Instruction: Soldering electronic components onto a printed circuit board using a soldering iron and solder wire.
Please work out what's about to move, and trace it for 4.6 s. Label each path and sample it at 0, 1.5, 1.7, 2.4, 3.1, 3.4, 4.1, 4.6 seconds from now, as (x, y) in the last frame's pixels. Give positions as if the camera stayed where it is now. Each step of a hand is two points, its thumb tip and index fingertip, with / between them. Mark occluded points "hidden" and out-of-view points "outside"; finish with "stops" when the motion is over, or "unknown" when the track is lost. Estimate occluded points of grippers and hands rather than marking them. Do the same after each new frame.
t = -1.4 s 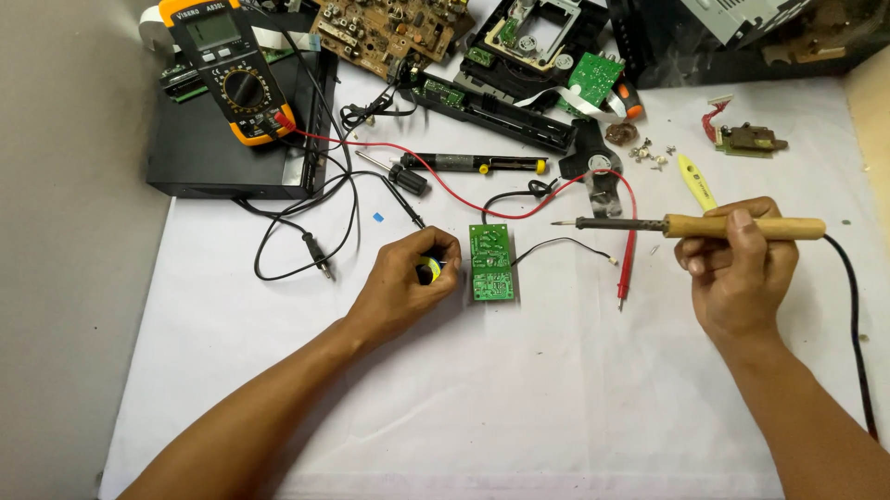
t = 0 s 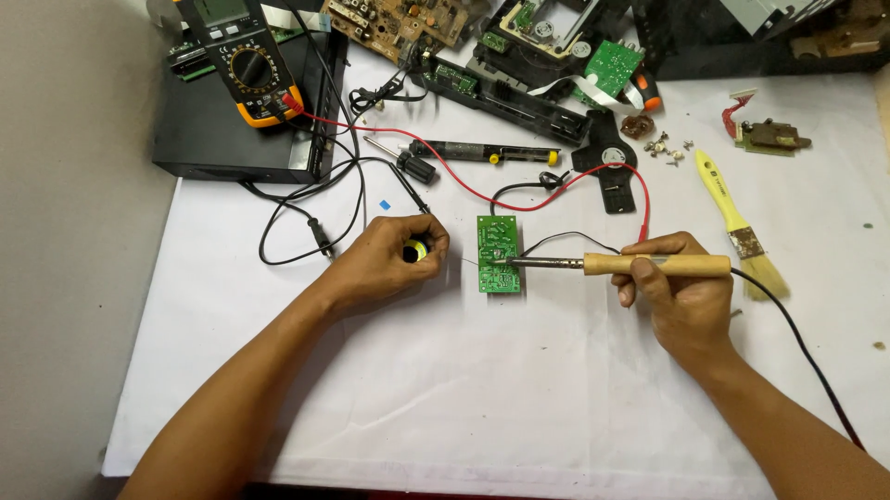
wooden-handled soldering iron: (612, 264) (606, 270) (606, 270) (604, 270) (613, 267) (619, 262) (656, 217) (653, 218)
small solder wire spool: (414, 250) (416, 251) (417, 252) (418, 252) (418, 253) (415, 252) (438, 299) (428, 278)
small green circuit board with black leads: (498, 254) (498, 254) (498, 254) (498, 254) (498, 254) (498, 254) (513, 246) (505, 215)
left hand: (429, 261)/(439, 262) (431, 264)/(441, 262) (431, 263)/(441, 263) (432, 265)/(442, 265) (432, 264)/(442, 265) (434, 260)/(442, 263) (469, 274)/(465, 288) (457, 249)/(451, 262)
right hand: (637, 256)/(633, 258) (633, 266)/(625, 260) (633, 265)/(626, 261) (631, 266)/(627, 263) (642, 261)/(634, 259) (652, 253)/(642, 256) (703, 223)/(679, 231) (702, 223)/(679, 221)

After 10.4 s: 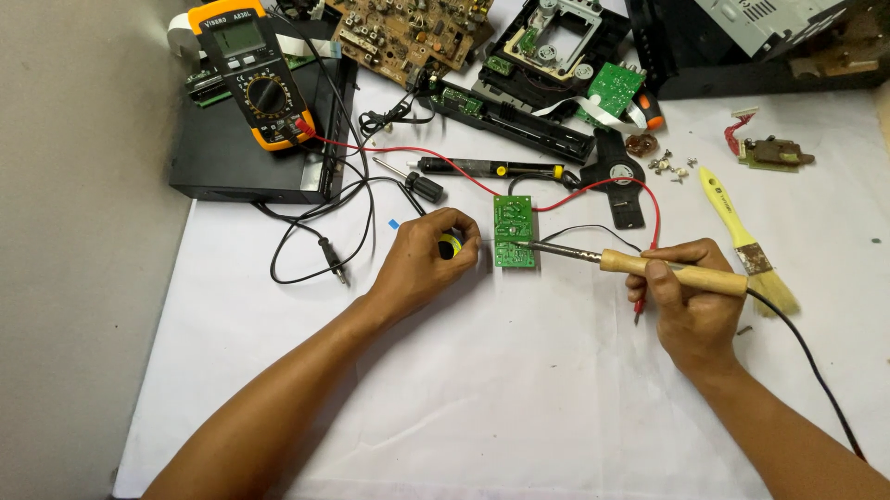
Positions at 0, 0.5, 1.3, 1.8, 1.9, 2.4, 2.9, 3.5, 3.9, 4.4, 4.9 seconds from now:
wooden-handled soldering iron: (626, 264) (626, 265) (625, 264) (625, 265) (625, 265) (628, 263) (670, 241) (797, 188) (755, 185) (759, 186) (723, 227)
right hand: (654, 258)/(658, 260) (655, 259)/(657, 260) (654, 260)/(657, 259) (654, 260)/(656, 259) (654, 259)/(656, 260) (657, 260)/(662, 260) (706, 236)/(699, 240) (842, 185)/(834, 195) (784, 185)/(788, 190) (793, 185)/(795, 192) (776, 219)/(758, 233)

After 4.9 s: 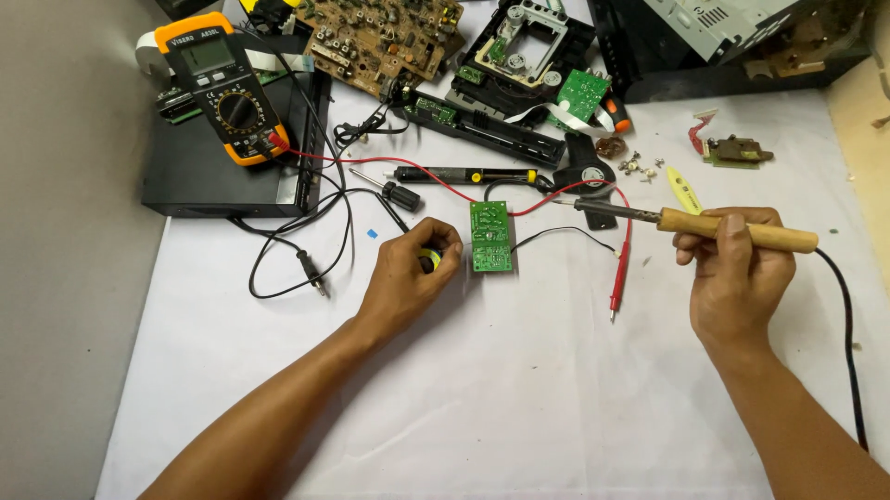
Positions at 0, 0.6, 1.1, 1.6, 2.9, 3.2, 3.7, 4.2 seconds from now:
wooden-handled soldering iron: (686, 224) (716, 186) (712, 184) (710, 184) (655, 240) (616, 254) (605, 261) (602, 262)
right hand: (733, 213)/(718, 228) (747, 183)/(748, 189) (738, 181)/(743, 186) (734, 182)/(739, 184) (696, 233)/(680, 237) (645, 253)/(641, 249) (629, 261)/(632, 253) (625, 263)/(629, 256)

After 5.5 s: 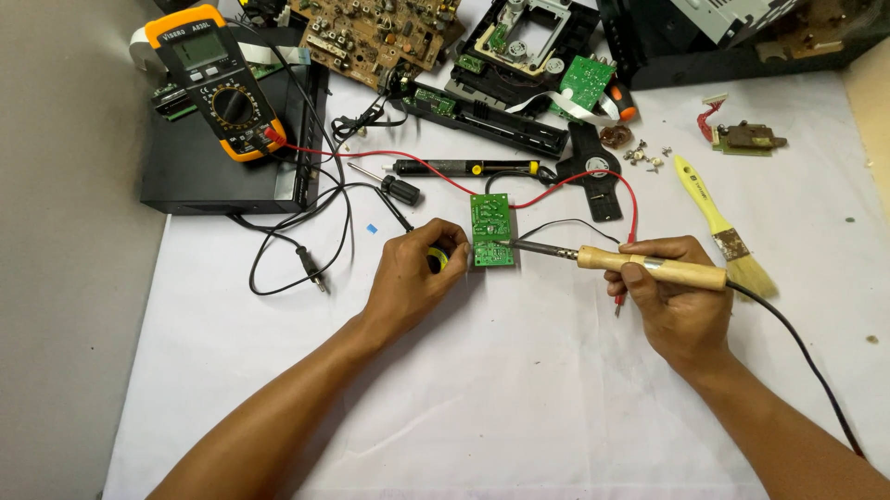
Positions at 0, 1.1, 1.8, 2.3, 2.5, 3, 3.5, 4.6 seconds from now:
wooden-handled soldering iron: (605, 261) (603, 263) (601, 270) (600, 273) (600, 273) (600, 275) (600, 275) (644, 232)
small solder wire spool: (437, 260) (437, 260) (437, 259) (438, 261) (438, 260) (438, 260) (437, 259) (428, 238)
left hand: (463, 251)/(463, 249) (463, 252)/(463, 250) (462, 252)/(464, 251) (463, 253)/(465, 251) (462, 253)/(464, 251) (464, 253)/(464, 250) (463, 250)/(463, 249) (457, 221)/(459, 225)
right hand: (630, 263)/(635, 254) (626, 267)/(631, 256) (622, 275)/(627, 263) (621, 282)/(624, 266) (622, 282)/(625, 266) (621, 283)/(625, 267) (620, 284)/(623, 265) (670, 234)/(661, 226)

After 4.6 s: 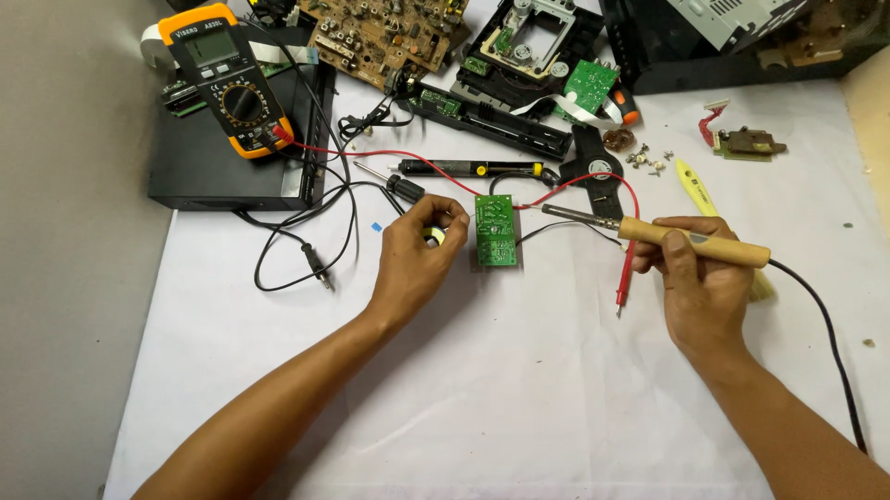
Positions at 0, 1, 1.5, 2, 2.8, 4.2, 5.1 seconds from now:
wooden-handled soldering iron: (647, 233) (614, 266) (610, 266) (608, 272) (602, 279) (622, 266) (614, 268)
small solder wire spool: (434, 236) (447, 256) stops
left hand: (463, 219)/(465, 224) (474, 249)/(474, 246) stops
right hand: (673, 235)/(664, 228) (631, 268)/(635, 258) (629, 271)/(633, 259) (622, 278)/(627, 265) (617, 291)/(626, 272) (639, 274)/(642, 258) (629, 274)/(634, 261)

